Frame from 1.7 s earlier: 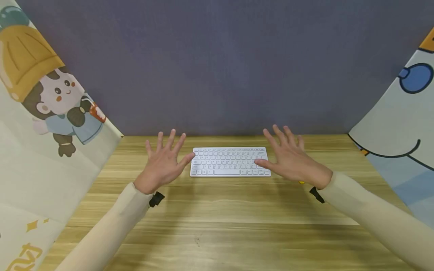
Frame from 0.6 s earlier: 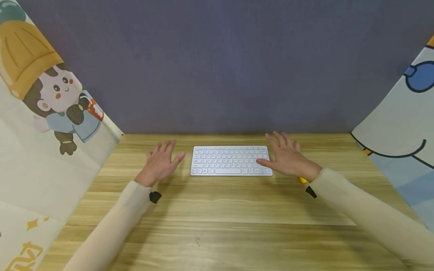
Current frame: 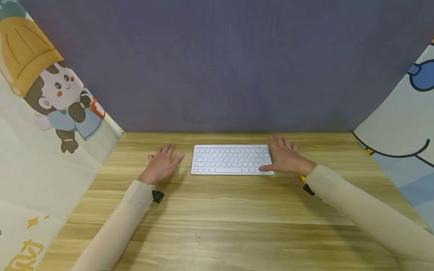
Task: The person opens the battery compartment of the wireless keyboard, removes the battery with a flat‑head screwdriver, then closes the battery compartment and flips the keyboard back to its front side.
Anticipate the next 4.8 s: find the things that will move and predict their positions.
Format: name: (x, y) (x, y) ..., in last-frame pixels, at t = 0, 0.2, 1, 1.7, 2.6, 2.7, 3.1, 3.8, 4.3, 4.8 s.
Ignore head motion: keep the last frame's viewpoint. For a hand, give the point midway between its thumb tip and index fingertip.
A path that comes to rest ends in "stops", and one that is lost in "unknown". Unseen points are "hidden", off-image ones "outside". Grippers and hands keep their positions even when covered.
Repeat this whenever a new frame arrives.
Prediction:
right hand: (266, 153) (264, 156) (257, 159) (247, 160) (230, 159) (228, 160) (223, 160) unknown

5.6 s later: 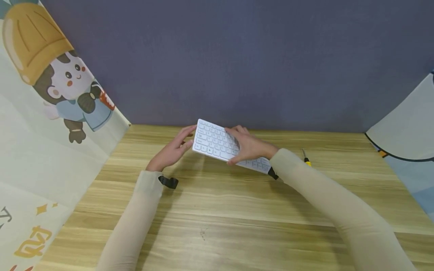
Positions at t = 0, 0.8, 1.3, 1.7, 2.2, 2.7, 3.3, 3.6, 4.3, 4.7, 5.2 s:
white wireless keyboard: (234, 148) (227, 142) (224, 139) (223, 138) (228, 137) (234, 136) (240, 136) (242, 136) (247, 136) (250, 137) (256, 138)
left hand: (196, 134) (197, 115) (203, 105) (210, 102) (220, 102) (230, 104) (241, 107) (243, 109) (250, 115) (254, 118) (260, 123)
right hand: (228, 146) (225, 138) (225, 136) (225, 134) (231, 134) (236, 130) (245, 123) (249, 121) (259, 114) (267, 110) (278, 108)

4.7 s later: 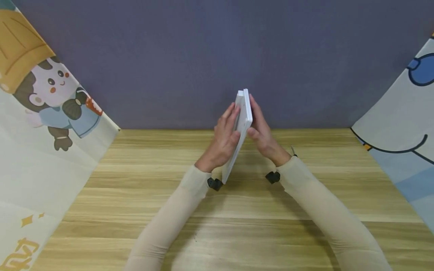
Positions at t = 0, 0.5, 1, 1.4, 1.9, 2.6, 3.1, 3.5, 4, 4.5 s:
white wireless keyboard: (237, 137) (242, 138) (246, 140) (248, 141) (252, 144) (257, 149) (258, 151) (255, 152) (244, 155) (232, 157)
left hand: (239, 118) (245, 123) (251, 127) (253, 130) (258, 135) (256, 151) (250, 155) (245, 158) (235, 158) (224, 160)
right hand: (252, 110) (262, 107) (272, 108) (279, 112) (287, 119) (295, 132) (299, 138) (295, 143) (286, 149) (274, 153)

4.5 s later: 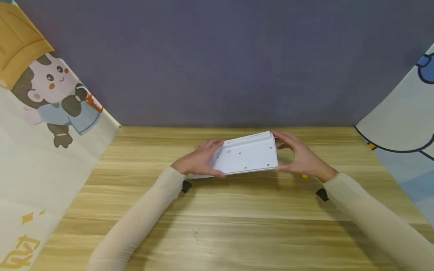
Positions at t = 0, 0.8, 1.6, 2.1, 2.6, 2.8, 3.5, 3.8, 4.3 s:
white wireless keyboard: (234, 156) (224, 161) (222, 163) stops
left hand: (226, 159) (218, 163) (218, 164) (218, 165) (215, 164) (213, 164) (206, 163) (204, 163) unknown
right hand: (277, 152) (264, 159) (261, 163) (261, 164) (258, 159) (255, 154) (245, 149) stops

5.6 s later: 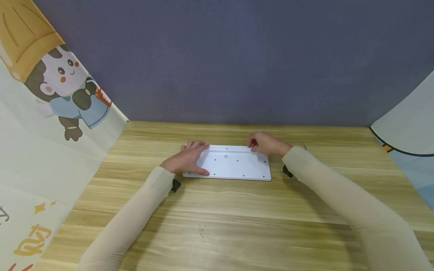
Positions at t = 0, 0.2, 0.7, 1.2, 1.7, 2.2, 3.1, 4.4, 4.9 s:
small white battery cover: (252, 149) (252, 149) (252, 149) (251, 149) (253, 143) (257, 138) stops
right hand: (253, 150) (253, 150) (253, 150) (253, 149) (255, 143) (258, 137) (258, 139) (274, 141) (288, 145)

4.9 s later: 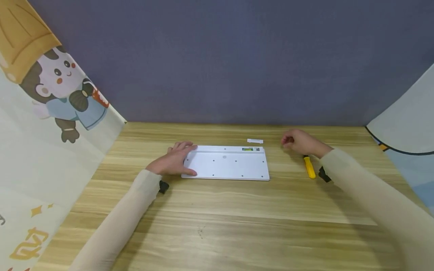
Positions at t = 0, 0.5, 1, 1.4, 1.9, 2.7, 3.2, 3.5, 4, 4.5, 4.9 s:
yellow-handled screwdriver: (309, 163) (309, 163) (309, 163) (310, 164) (312, 163) (307, 155) (302, 145) (295, 141) (288, 139) (285, 138) (281, 135)
right hand: (286, 146) (298, 149) (310, 162) (315, 169) (316, 173) (309, 158) (304, 147) (299, 141) (291, 133) stops

